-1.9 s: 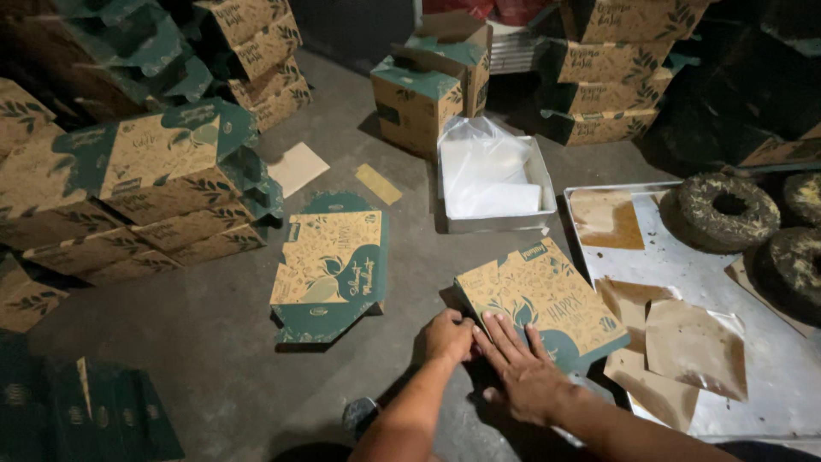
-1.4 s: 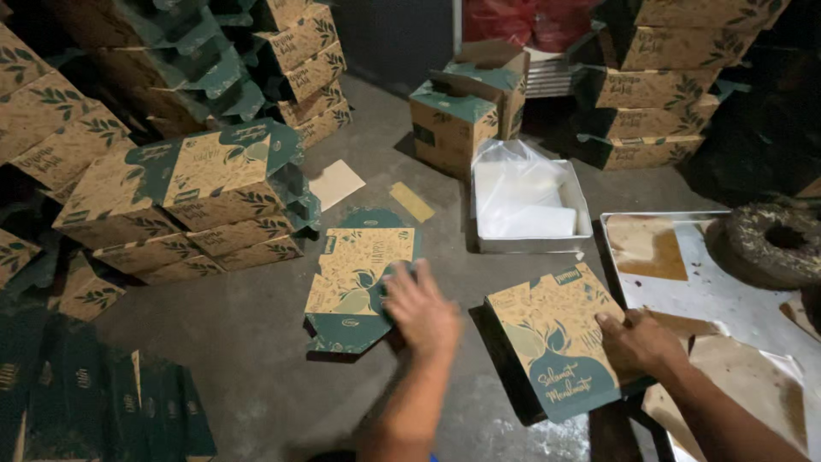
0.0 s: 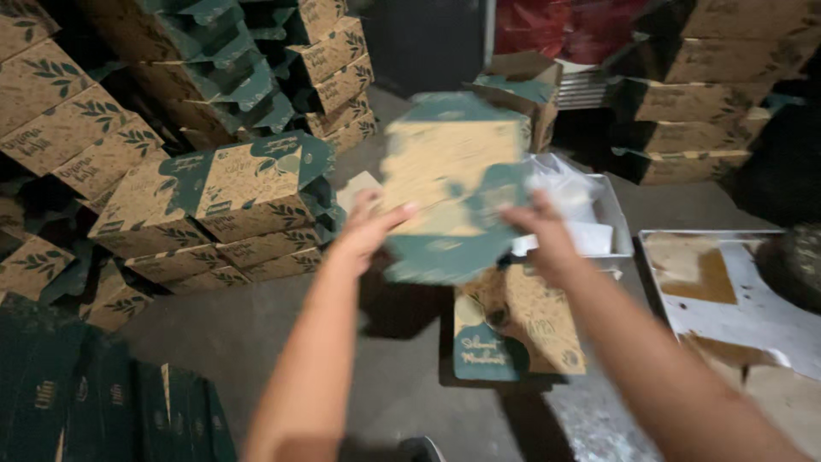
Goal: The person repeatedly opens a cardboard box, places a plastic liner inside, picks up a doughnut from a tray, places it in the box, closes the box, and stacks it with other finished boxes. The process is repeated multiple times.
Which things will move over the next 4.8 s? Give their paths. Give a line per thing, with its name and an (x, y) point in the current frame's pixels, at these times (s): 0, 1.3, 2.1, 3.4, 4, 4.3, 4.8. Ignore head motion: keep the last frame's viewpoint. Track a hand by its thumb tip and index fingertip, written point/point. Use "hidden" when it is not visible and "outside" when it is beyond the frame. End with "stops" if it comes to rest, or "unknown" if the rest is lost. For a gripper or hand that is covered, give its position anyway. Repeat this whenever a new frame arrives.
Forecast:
green and brown printed cardboard box: (516, 327) (313, 344) (308, 336) stops
green and brown printed cardboard box: (452, 186) (542, 328) (557, 346) (550, 391) (537, 411) (543, 419) (538, 422)
clear plastic liner sheet: (564, 190) (564, 190) (569, 199) (569, 410) (556, 418) (561, 425) (572, 442)
square metal tin: (584, 221) (584, 221) (571, 224) (581, 241) stops
left hand: (415, 208)/(383, 194) (369, 332)/(359, 283) (515, 215)/(497, 217) outside outside/(510, 459) (531, 426)/(530, 394) (493, 382)/(478, 358)
right hand: (506, 212)/(516, 194) (522, 366)/(579, 394) (551, 316)/(561, 271) (570, 287)/(548, 230) (552, 436)/(534, 399) (533, 452)/(514, 428) (552, 405)/(531, 361)

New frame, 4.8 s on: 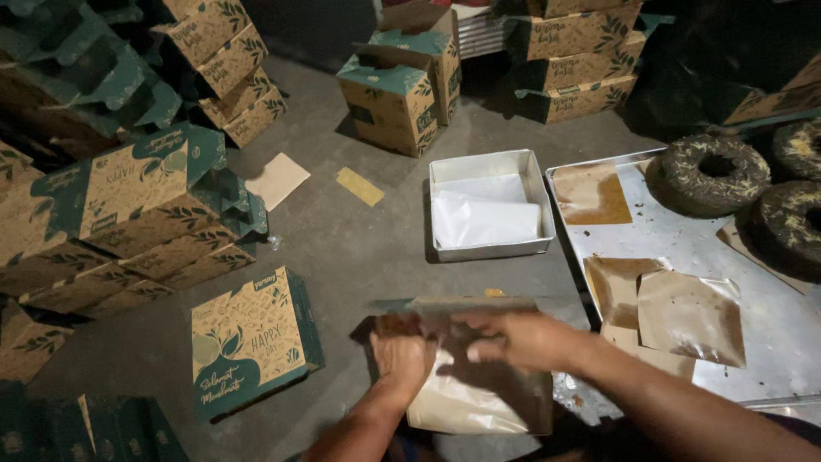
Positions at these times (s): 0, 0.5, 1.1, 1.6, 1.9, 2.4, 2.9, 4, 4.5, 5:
green and brown printed cardboard box: (477, 363) (482, 337) (462, 317) (461, 335) (456, 299) (461, 312) (461, 312) (461, 312) (461, 312) (480, 367)
clear plastic liner sheet: (475, 391) (475, 391) (458, 345) (460, 376) (472, 363) (472, 363) (472, 363) (472, 363) (472, 363) hidden
large chocolate doughnut: (715, 173) (715, 173) (715, 173) (715, 173) (714, 174) (711, 180) (663, 241) (466, 329) (473, 365) hidden
left hand: (435, 336)/(419, 317) (418, 318)/(424, 293) (390, 302)/(387, 273) (389, 336)/(364, 348) (482, 312)/(479, 295) (618, 213)/(604, 213) (594, 231)/(605, 244) (382, 292)/(391, 301) (340, 272)/(376, 284) (417, 331)/(383, 309)
right hand: (471, 348)/(452, 312) (502, 290)/(485, 235) (474, 321)/(443, 286) (492, 338)/(484, 327) (656, 219)/(688, 162) (652, 211)/(694, 141) (649, 256)/(671, 195) (474, 365)/(455, 289) (488, 361)/(491, 344) (544, 289)/(552, 302)

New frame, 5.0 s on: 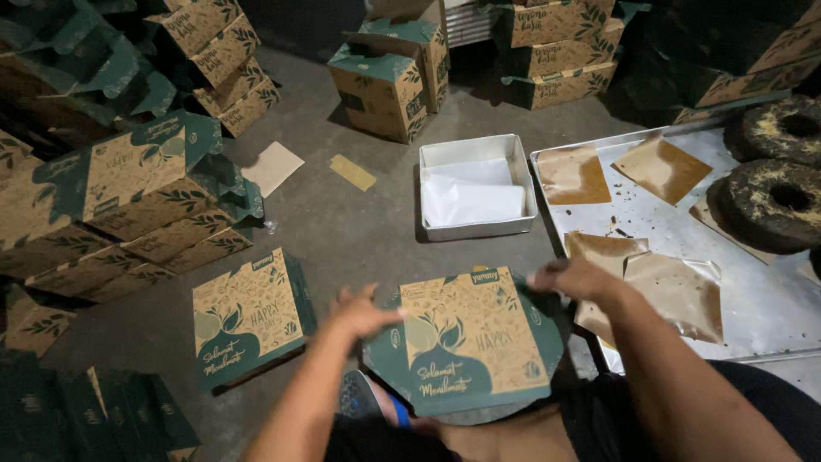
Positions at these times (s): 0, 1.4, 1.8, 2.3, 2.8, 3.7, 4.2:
green and brown printed cardboard box: (468, 340) (406, 304) (405, 304) (413, 304) (438, 304) (481, 290) (485, 282)
left hand: (409, 309)/(377, 290) (372, 281)/(348, 273) (369, 280)/(348, 275) (377, 283)/(353, 279) (400, 290)/(373, 288) (423, 324)/(423, 315) (434, 314)/(430, 310)
right hand: (529, 267)/(537, 280) (479, 331)/(467, 290) (465, 324)/(458, 285) (475, 330)/(471, 287) (499, 289)/(481, 288) (452, 341)/(432, 322) (461, 332)/(447, 317)

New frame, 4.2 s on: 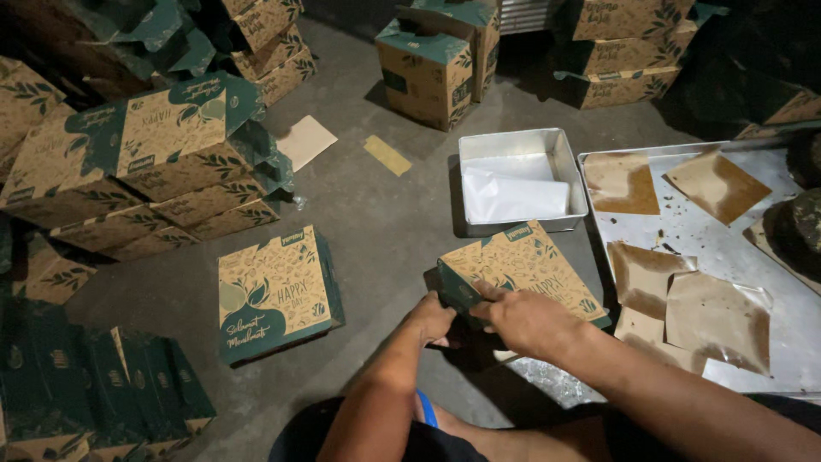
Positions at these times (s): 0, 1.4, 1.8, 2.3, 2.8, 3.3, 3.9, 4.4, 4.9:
green and brown printed cardboard box: (520, 282) (547, 284) (549, 282) (550, 280) (557, 281) (559, 283) stops
left hand: (456, 308)/(451, 303) (482, 314)/(459, 296) (486, 325)/(463, 296) (504, 316)/(479, 295) (468, 287)/(520, 296) (496, 326)/(475, 298) (483, 307)/(455, 290) stops
right hand: (492, 331)/(477, 314) (508, 326)/(500, 308) (520, 327)/(501, 312) (538, 339)/(504, 311) (536, 339)/(515, 320) (531, 337)/(532, 329) (526, 339)/(534, 314) (515, 347)/(528, 316) (501, 321)/(502, 290)

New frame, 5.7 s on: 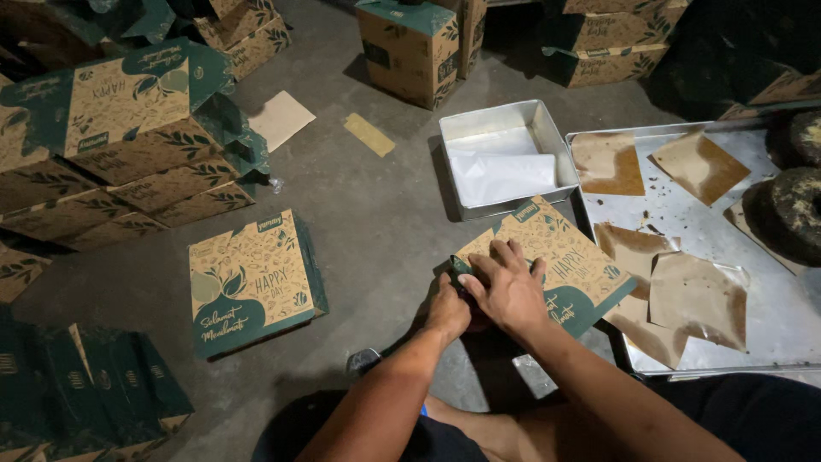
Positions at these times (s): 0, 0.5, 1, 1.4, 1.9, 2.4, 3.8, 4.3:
green and brown printed cardboard box: (543, 269) (545, 272) (543, 270) (539, 272) (548, 268) (551, 269) (482, 272) (481, 276)
left hand: (467, 289)/(449, 274) (461, 295)/(445, 273) (466, 292)/(450, 273) (472, 302)/(451, 276) (486, 306)/(448, 273) (477, 298)/(445, 251) (442, 258)/(417, 249) (428, 248)/(400, 231)
right hand: (470, 281)/(474, 257) (467, 279)/(475, 266) (479, 293)/(472, 253) (494, 316)/(491, 269) (461, 276)/(460, 245) (475, 290)/(471, 247) (532, 261)/(539, 265) (533, 249)/(521, 271)

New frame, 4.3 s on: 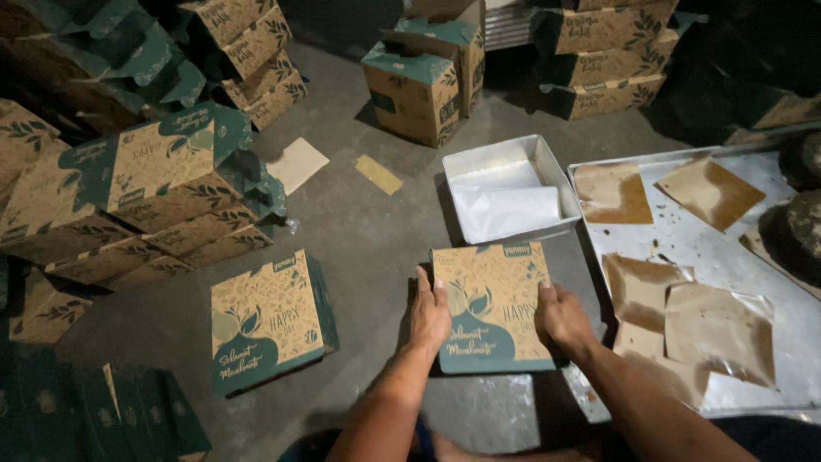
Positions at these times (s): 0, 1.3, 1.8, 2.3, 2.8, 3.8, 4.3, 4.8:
green and brown printed cardboard box: (493, 308) (478, 307) (268, 307) (239, 330) stops
green and brown printed cardboard box: (410, 95) (410, 95) (410, 95) (410, 95) (409, 93) (345, 182) (427, 278) (450, 330)
green and brown printed cardboard box: (446, 49) (446, 49) (446, 49) (446, 49) (446, 49) (371, 98) (392, 217) (427, 275)
left hand: (439, 281)/(412, 265) (430, 269)/(413, 271) (236, 274)/(223, 278) (368, 195)/(327, 170) (448, 65)/(395, 50) (339, 165)/(338, 173) (344, 277)/(354, 279) (340, 268)/(325, 244)
right hand: (544, 280)/(534, 302) (518, 282)/(497, 292) (297, 292)/(313, 273) (499, 219)/(495, 211) (463, 95)/(488, 64) (360, 152)/(357, 143) (365, 292)/(356, 264) (418, 383)/(395, 346)

